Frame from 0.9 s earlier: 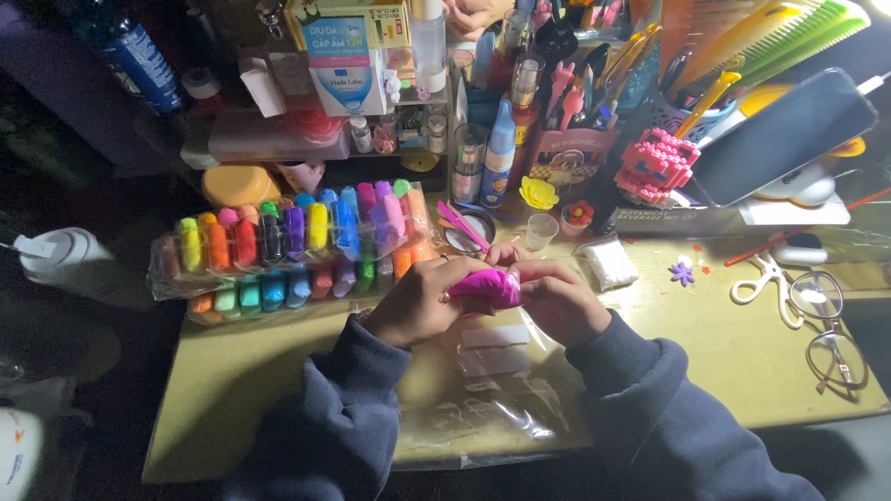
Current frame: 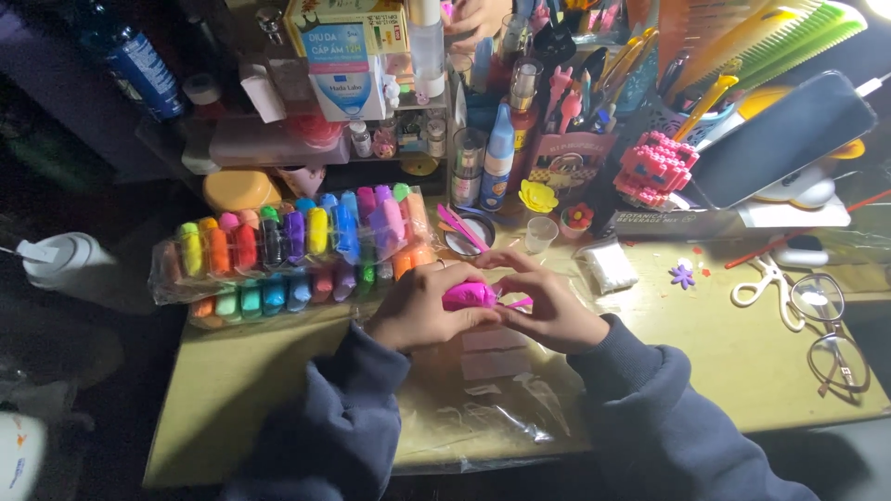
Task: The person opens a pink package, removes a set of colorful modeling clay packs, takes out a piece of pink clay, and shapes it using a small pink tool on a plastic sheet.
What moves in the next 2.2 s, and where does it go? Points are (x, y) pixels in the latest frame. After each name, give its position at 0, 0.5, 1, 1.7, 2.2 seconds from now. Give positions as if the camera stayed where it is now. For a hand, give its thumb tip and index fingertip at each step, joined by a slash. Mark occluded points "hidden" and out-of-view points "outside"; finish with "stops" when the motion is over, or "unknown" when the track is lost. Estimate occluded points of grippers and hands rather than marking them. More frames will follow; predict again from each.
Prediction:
pink modeling clay pack: (469, 295) (471, 283) (475, 281) (468, 271) (471, 279)
left hand: (494, 319)/(486, 288) (499, 291)/(492, 273) (501, 288)/(495, 276) (489, 273)/(486, 266) (493, 286)/(487, 274)
right hand: (483, 316)/(487, 307) (492, 292)/(494, 282) (488, 291)/(491, 285) (511, 258)/(509, 252) (488, 297)/(480, 278)

